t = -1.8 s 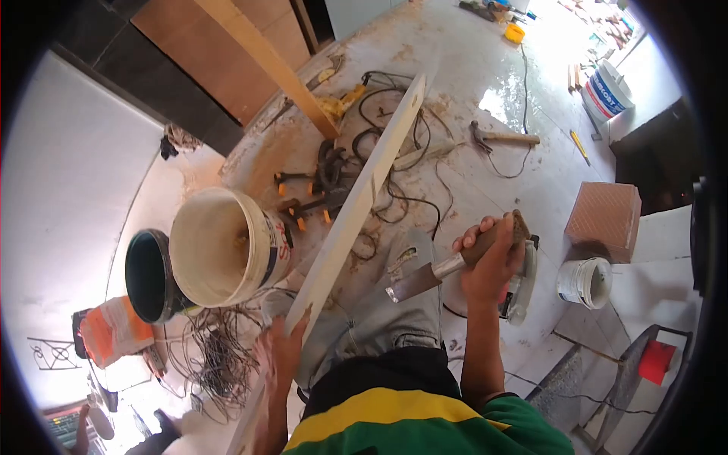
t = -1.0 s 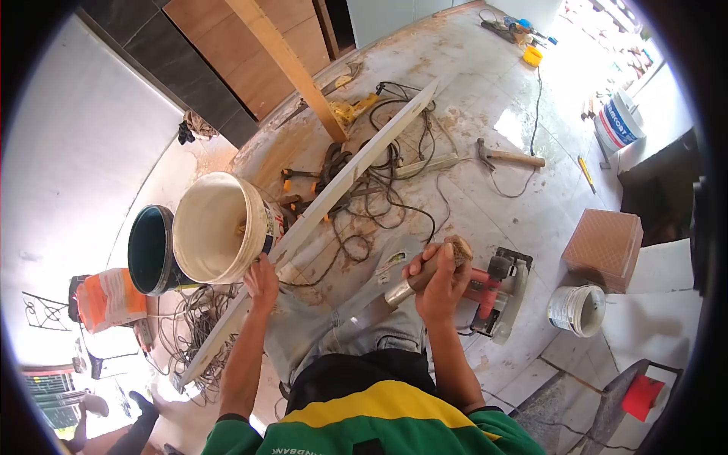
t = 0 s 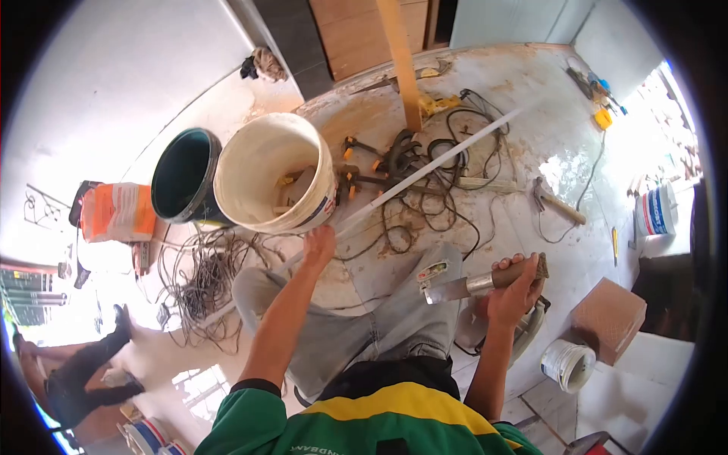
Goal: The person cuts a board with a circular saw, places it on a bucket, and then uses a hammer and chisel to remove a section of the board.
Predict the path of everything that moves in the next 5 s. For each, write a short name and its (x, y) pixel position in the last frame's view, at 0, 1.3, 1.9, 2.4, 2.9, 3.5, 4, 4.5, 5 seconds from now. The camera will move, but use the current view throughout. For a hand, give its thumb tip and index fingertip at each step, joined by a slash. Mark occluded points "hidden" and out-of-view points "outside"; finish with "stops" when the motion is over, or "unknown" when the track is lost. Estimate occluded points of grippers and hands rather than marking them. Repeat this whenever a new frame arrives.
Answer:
wide chisel with wooden handle: (487, 281) (434, 214) (397, 245) (436, 213) (412, 201) (392, 198) (392, 195) (389, 192) (384, 192)
claw hammer with wooden handle: (557, 204) (557, 204) (557, 204) (561, 215) (532, 250) (490, 282) (487, 281) (480, 277) (479, 276)
left hand: (327, 234)/(327, 232) (432, 251)/(432, 203) (406, 252)/(409, 236) (453, 214)/(447, 201) (432, 204)/(421, 191) (411, 208)/(403, 190) (411, 204)/(402, 187) (406, 202)/(399, 184) (400, 200)/(392, 185)
right hand: (535, 255)/(530, 257) (423, 218)/(436, 207) (556, 211)/(555, 197) (549, 203)/(554, 202) (530, 206)/(528, 215) (482, 249)/(482, 262) (474, 250)/(477, 259) (466, 248)/(470, 257) (464, 248)/(468, 256)

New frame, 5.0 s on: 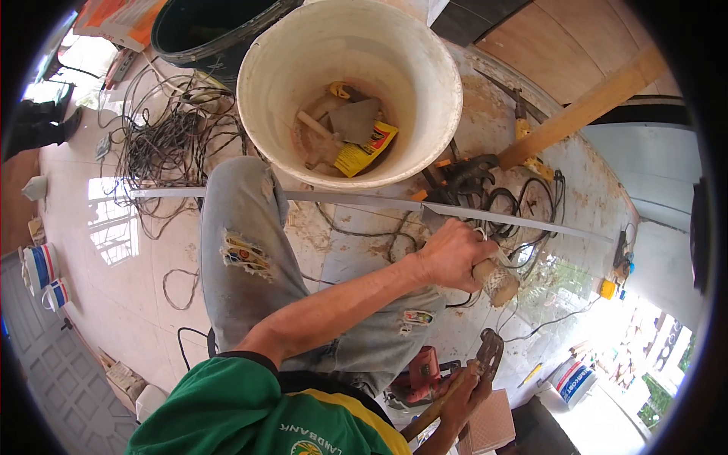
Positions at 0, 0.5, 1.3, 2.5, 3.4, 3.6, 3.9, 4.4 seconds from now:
wide chisel with wooden handle: (464, 253) (466, 243) (472, 204) (458, 234) (480, 234) (503, 251) (493, 235) (492, 234)
claw hammer with wooden handle: (462, 387) (568, 428) (548, 409) (517, 364) (500, 386) (500, 384) (497, 370) (490, 361)
left hand: (472, 279)/(480, 257) (478, 267)/(485, 246) (503, 216)/(497, 204) (468, 256)/(469, 238) (497, 259)/(504, 237) (519, 272)/(522, 257) (512, 250)/(510, 240) (513, 249)/(513, 235)
right hand: (476, 366)/(468, 365) (541, 442)/(554, 434) (543, 417)/(551, 396) (490, 353)/(511, 342) (518, 378)/(515, 360) (527, 370)/(516, 358) (516, 357)/(507, 351) (506, 350)/(497, 344)

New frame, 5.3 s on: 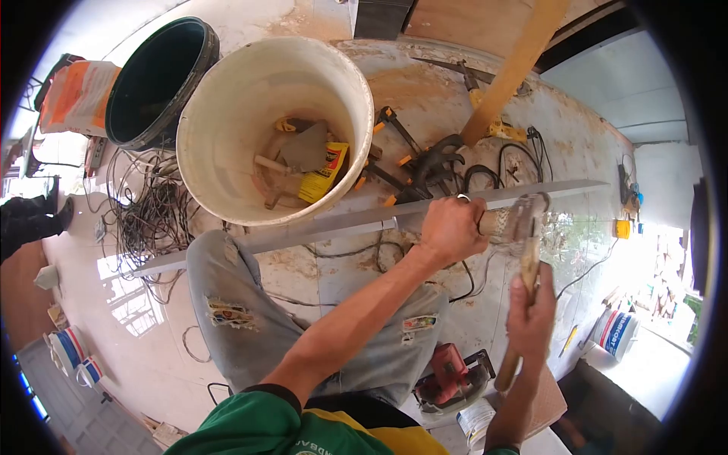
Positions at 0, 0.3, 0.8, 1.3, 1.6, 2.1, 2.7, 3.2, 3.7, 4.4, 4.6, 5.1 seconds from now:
long white wooden board: (375, 218) (375, 218) (375, 218) (375, 218) (375, 218) (375, 218) (375, 218) (375, 218) (392, 220) (396, 223) (401, 223) (392, 222)
wide chisel with wooden handle: (455, 222) (455, 220) (453, 224) (452, 222) (446, 222) (447, 216) (432, 212) (413, 276) (361, 245) (370, 239) (375, 238) (361, 237)
claw hammer with wooden handle: (526, 287) (632, 346) (615, 319) (600, 311) (503, 288) (505, 279) (482, 333) (463, 344) (446, 342) stops
left hand: (480, 232)/(476, 216) (482, 230)/(477, 214) (476, 232)/(472, 216) (475, 228)/(471, 214) (475, 225)/(471, 211) (474, 215)/(465, 205) (468, 203)/(457, 195) (430, 271)/(419, 261) (391, 238)/(372, 230) (386, 237)/(377, 228) (400, 231)/(390, 220) (384, 232)/(376, 223)
right hand: (524, 281)/(538, 261) (656, 334)/(654, 311) (635, 303)/(629, 284) (607, 294)/(606, 276) (536, 282)/(538, 272) (544, 254)/(541, 250) (500, 304)/(489, 315) (471, 327)/(464, 335) (450, 325)/(449, 334) stops

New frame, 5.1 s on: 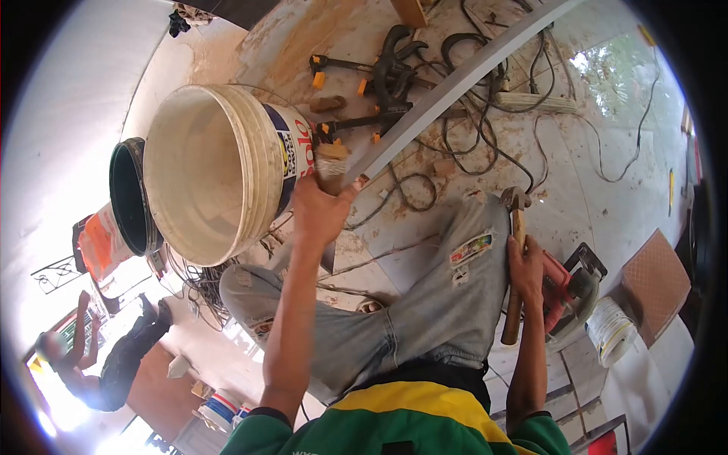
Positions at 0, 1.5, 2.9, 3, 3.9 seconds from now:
wide chisel with wooden handle: (330, 202) (339, 215) (442, 217) (441, 202) (409, 174)
claw hammer with wooden handle: (518, 259) (517, 260) (521, 286) (519, 285) (555, 259)
left hand: (350, 183)/(340, 178) (361, 200)/(342, 192) (499, 226)/(485, 212) (499, 209)/(480, 193) (455, 177)/(436, 148)
right hand: (513, 238)/(520, 243) (511, 238)/(518, 242) (514, 244)/(518, 239) (514, 240)/(520, 236) (564, 232)/(560, 233)

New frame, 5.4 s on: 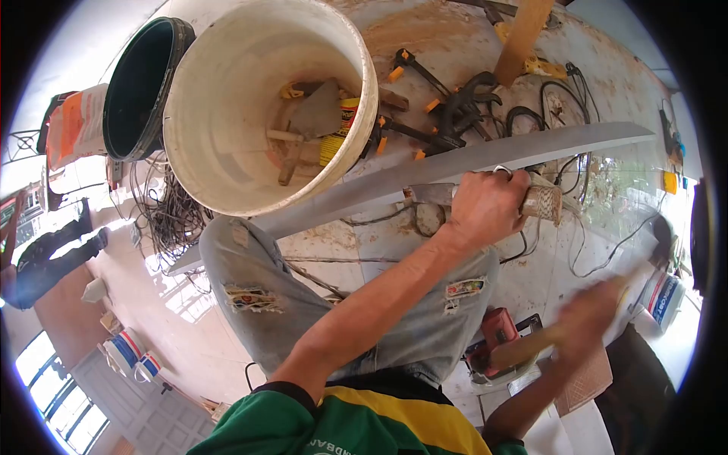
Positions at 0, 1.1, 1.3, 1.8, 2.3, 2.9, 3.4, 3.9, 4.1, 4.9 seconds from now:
wide chisel with wooden handle: (480, 198) (444, 261) (451, 301) (448, 258) (450, 253) (447, 244) (442, 249) (451, 217) (444, 288) (456, 245)
claw hammer with wooden handle: (591, 309) (516, 318) (519, 309) (505, 328) (505, 330) (468, 376) (458, 367) (527, 376) (506, 370) (490, 361)
left hand: (516, 208)/(514, 186) (490, 269)/(473, 265) (473, 338)/(473, 333) (490, 284)/(476, 275) (493, 266)/(474, 265) (471, 273)/(477, 246) (461, 285)/(466, 250) (493, 226)/(482, 213) (474, 317)/(477, 317) (489, 267)/(500, 250)
right hand: (605, 305)/(598, 286) (532, 289)/(520, 299) (527, 291)/(514, 301) (517, 304)/(505, 312) (519, 309)/(505, 318) (464, 386)/(477, 356) (460, 374)/(471, 347) (539, 379)/(514, 364) (527, 363)/(505, 357) (510, 351)/(482, 355)

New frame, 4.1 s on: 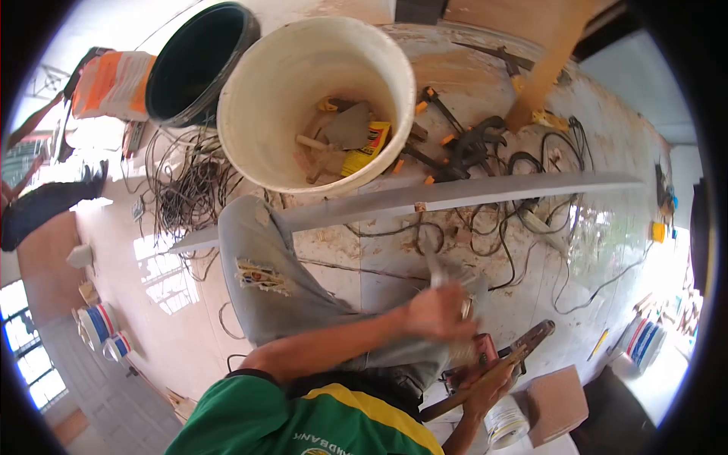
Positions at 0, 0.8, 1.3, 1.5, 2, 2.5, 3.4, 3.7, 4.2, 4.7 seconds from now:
wide chisel with wooden handle: (444, 290) (460, 249) (473, 234) (474, 228) (481, 205) (479, 198) (472, 197) (463, 181) (475, 266) (449, 280)
claw hammer with wooden handle: (495, 371) (480, 361) (483, 355) (488, 352) (569, 306) (540, 266) (496, 344) (485, 348) (486, 308) (515, 298)
left hand: (468, 320)/(471, 317) (486, 271)/(496, 255) (496, 254)/(504, 236) (501, 241)/(506, 220) (509, 213)/(508, 196) (509, 200)/(506, 186) (502, 196)/(498, 187) (497, 185)/(489, 181) (503, 295)/(498, 288) (451, 314)/(464, 308)
right hand: (514, 367)/(492, 365) (498, 355)/(471, 362) (496, 351)/(473, 357) (502, 350)/(481, 351) (605, 293)/(585, 292) (582, 244)/(558, 259) (518, 327)/(499, 335) (503, 332)/(486, 340) (478, 306)/(478, 313) (453, 327)/(474, 302)

